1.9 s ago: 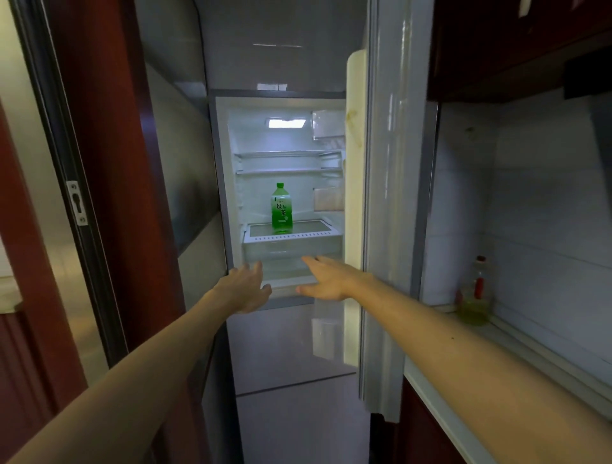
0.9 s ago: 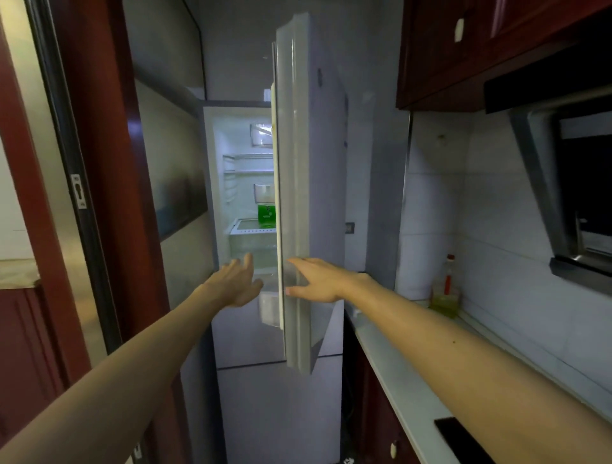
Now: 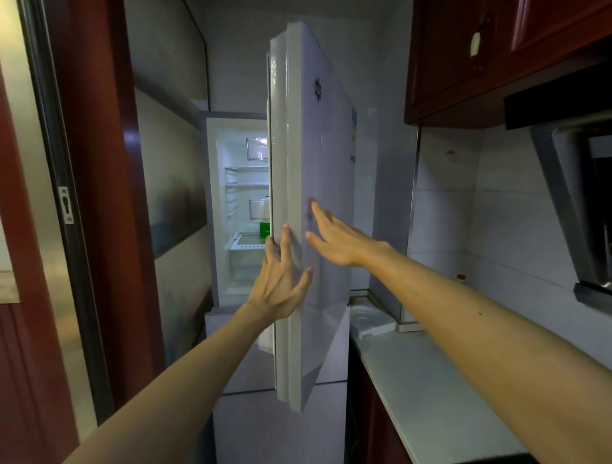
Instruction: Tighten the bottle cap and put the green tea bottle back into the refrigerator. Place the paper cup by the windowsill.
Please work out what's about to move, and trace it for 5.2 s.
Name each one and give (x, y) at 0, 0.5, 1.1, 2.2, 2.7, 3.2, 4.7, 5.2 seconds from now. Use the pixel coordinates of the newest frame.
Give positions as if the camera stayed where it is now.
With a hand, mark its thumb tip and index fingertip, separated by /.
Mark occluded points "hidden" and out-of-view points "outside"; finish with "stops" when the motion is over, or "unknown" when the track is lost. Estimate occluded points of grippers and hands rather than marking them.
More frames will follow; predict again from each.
white upper refrigerator door: (316, 210) (299, 209) (272, 205) (269, 202) (269, 198) (268, 200) (275, 204) (275, 204)
left hand: (314, 266)/(285, 225) (281, 270)/(258, 225) (244, 258)/(218, 220) (220, 239)/(190, 217) unknown
right hand: (307, 232)/(311, 195) (284, 200)/(287, 162) (241, 192)/(248, 159) (208, 197)/(213, 173) (206, 195)/(211, 174) (209, 195)/(212, 175) (231, 254)/(234, 230) (233, 278)/(240, 251)

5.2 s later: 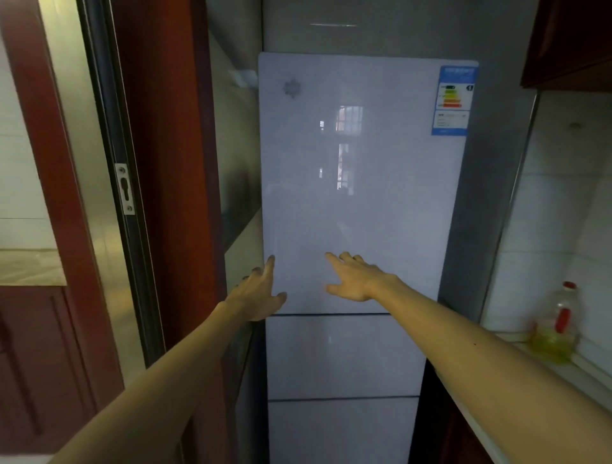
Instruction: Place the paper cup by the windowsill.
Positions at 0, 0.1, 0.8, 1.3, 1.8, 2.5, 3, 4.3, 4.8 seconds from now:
left hand: (287, 295)/(271, 254) (296, 297)/(276, 255) (351, 356)/(324, 307) (375, 391)/(343, 332) (375, 422)/(342, 354) outside/(420, 448) outside unknown
right hand: (324, 288)/(327, 251) (330, 292)/(333, 255) (415, 357)/(403, 302) (453, 389)/(436, 326) (467, 427)/(447, 350) outside unknown

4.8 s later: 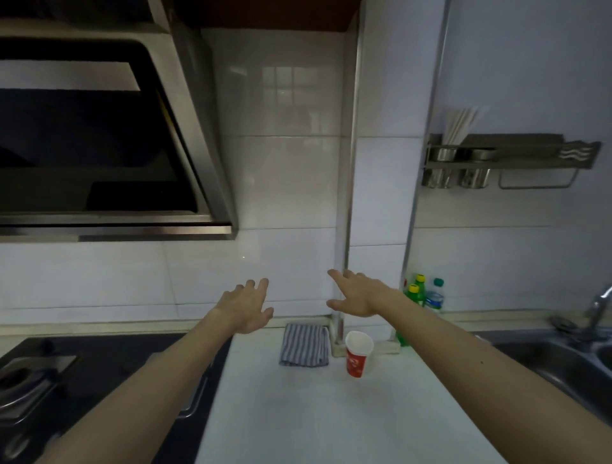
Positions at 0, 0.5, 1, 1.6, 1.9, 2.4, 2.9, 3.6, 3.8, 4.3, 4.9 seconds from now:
open red paper cup: (358, 354) (358, 354) (358, 354) (358, 354) (358, 354) (358, 354) (352, 347) (358, 317) (361, 309) (383, 297) (479, 304)
left hand: (272, 308)/(263, 283) (307, 307)/(300, 283) (312, 309)/(308, 289) (325, 343)/(320, 321) (331, 361)/(326, 347) (342, 373)/(337, 359) (341, 370)/(337, 360) (340, 319)/(346, 326) (343, 307)/(350, 315) (362, 291)/(371, 306) (448, 291)/(460, 310)
right hand: (327, 302)/(329, 269) (353, 304)/(358, 275) (354, 308)/(361, 284) (361, 341)/(368, 321) (364, 352)/(369, 330) (350, 356)/(364, 330) (343, 350)/(357, 328) (347, 319)/(368, 294) (353, 312)/(373, 286) (369, 296)/(391, 272) (463, 298)/(500, 275)

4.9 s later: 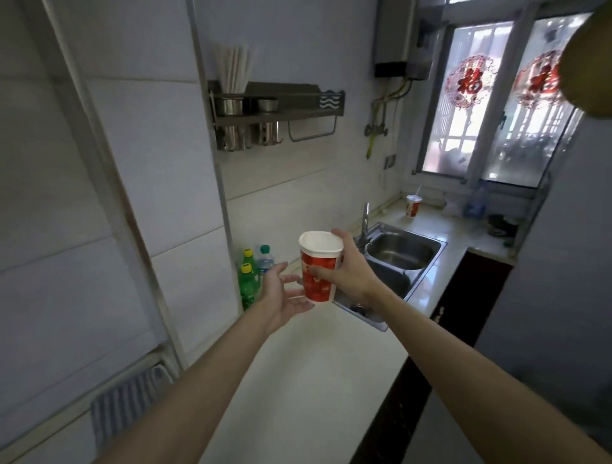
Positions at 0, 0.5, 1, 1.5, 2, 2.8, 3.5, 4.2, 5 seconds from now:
open red paper cup: (320, 266) (415, 246) (483, 236) (523, 233) (533, 218) (533, 196) (538, 177) (523, 180) (492, 188)
left hand: (291, 266)/(306, 279) (387, 242)/(396, 258) (449, 233)/(459, 249) (486, 226)/(494, 242) (499, 216)/(505, 230) (503, 196)/(509, 210) (505, 184)/(509, 195) (495, 184)/(498, 195) (470, 196)/(473, 205)
right hand: (310, 269)/(330, 232) (407, 248)/(424, 215) (476, 239)/(493, 205) (515, 234)/(533, 204) (523, 217)/(544, 193) (525, 194)/(539, 178) (531, 180)/(542, 165) (518, 182)/(524, 168) (486, 192)/(494, 180)

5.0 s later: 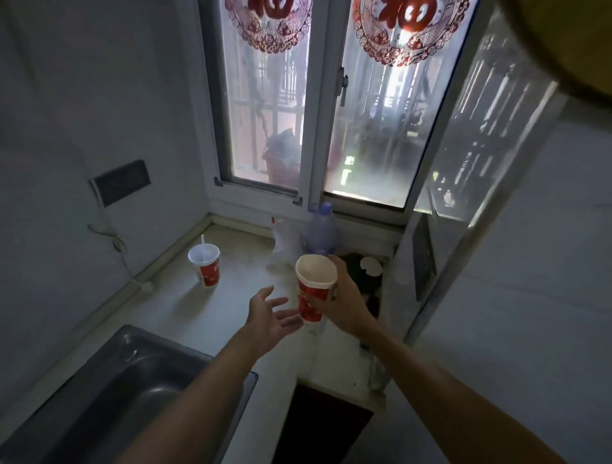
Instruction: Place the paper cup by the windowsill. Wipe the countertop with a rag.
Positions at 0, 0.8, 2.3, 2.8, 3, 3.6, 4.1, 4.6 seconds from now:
open red paper cup: (315, 287) (304, 309) (305, 338) (305, 338) (305, 338) (305, 338) (305, 338) hidden
left hand: (278, 288)/(290, 301) (274, 311)/(286, 322) (256, 314)/(239, 289) (194, 401)/(171, 360) (137, 460)/(111, 417) outside unknown
right hand: (304, 293)/(318, 262) (292, 319)/(312, 295) (300, 319)/(310, 278) (270, 376)/(281, 307) (241, 418)/(251, 332) outside unknown

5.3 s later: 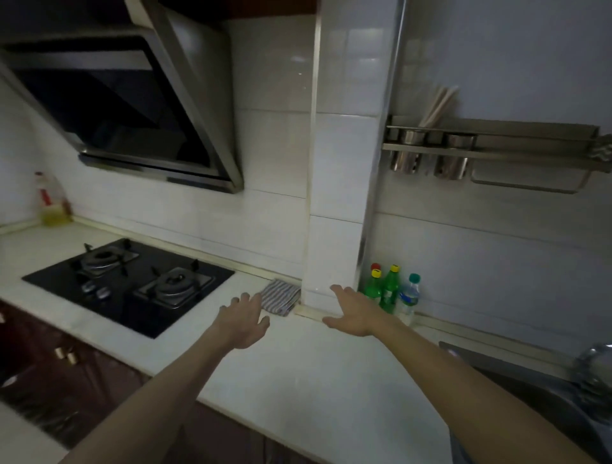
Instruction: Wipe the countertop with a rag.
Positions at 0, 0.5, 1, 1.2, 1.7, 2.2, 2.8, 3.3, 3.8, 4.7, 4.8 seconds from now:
left hand: (268, 316)/(258, 298) (213, 305)/(201, 294) (202, 279)/(191, 268) (204, 272)/(195, 262) (222, 273)/(213, 262) (240, 272)/(235, 262) (240, 287)/(241, 279) (229, 319)/(235, 303) (227, 325)/(233, 312) stops
right hand: (322, 319)/(332, 284) (259, 303)/(268, 273) (240, 279)/(249, 256) (243, 272)/(250, 251) (268, 277)/(272, 260) (287, 274)/(297, 260) (290, 282)/(304, 278) (275, 313)/(289, 309) (268, 314)/(274, 311) (261, 293)/(274, 283) (260, 295)/(273, 286)

